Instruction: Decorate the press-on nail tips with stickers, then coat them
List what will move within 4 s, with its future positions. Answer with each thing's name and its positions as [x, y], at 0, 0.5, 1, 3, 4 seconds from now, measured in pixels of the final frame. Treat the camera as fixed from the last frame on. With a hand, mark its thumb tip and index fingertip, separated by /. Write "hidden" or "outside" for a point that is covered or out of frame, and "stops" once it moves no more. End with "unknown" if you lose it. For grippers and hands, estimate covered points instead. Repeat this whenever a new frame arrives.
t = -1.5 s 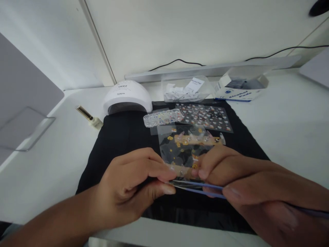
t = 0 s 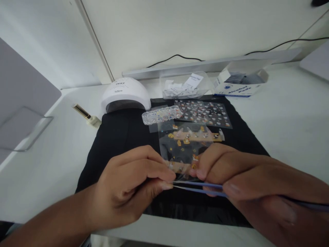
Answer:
left hand: [168, 182]/[178, 182] [170, 182]/[178, 180] [170, 184]/[177, 182] [173, 186]/[179, 186] [174, 186]/[180, 188]
right hand: [273, 209]/[228, 199] [268, 209]/[225, 198] [278, 218]/[232, 201] unknown

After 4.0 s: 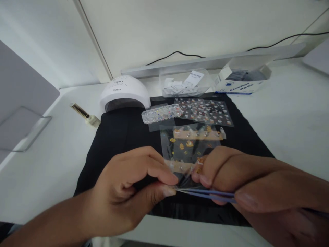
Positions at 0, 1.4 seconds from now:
left hand: [175, 187]/[182, 190] [173, 187]/[180, 181]

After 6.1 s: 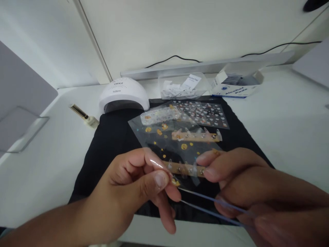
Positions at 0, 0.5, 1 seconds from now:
blue tweezers: hidden [247, 209] [249, 220]
left hand: [166, 172]/[168, 181] [167, 172]/[170, 185] [168, 176]/[173, 188]

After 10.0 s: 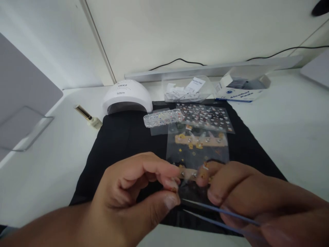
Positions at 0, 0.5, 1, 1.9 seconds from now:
blue tweezers: [249, 226] [253, 223] hidden [261, 215]
clear sheet of yellow stickers: [198, 151] [195, 181] [189, 233] [192, 215]
press-on nail tip with yellow sticker: [175, 191] [175, 192] [176, 193] [183, 197]
left hand: [179, 197]/[194, 176] [173, 194]/[183, 190] [179, 203]/[180, 167] [177, 199]/[188, 196]

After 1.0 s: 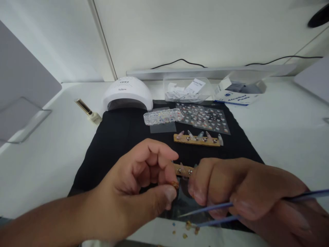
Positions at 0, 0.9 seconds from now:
clear sheet of yellow stickers: [188, 220] [190, 205]
press-on nail tip with yellow sticker: [175, 185] [182, 189]
left hand: [178, 195]/[181, 162] [175, 191]/[187, 188]

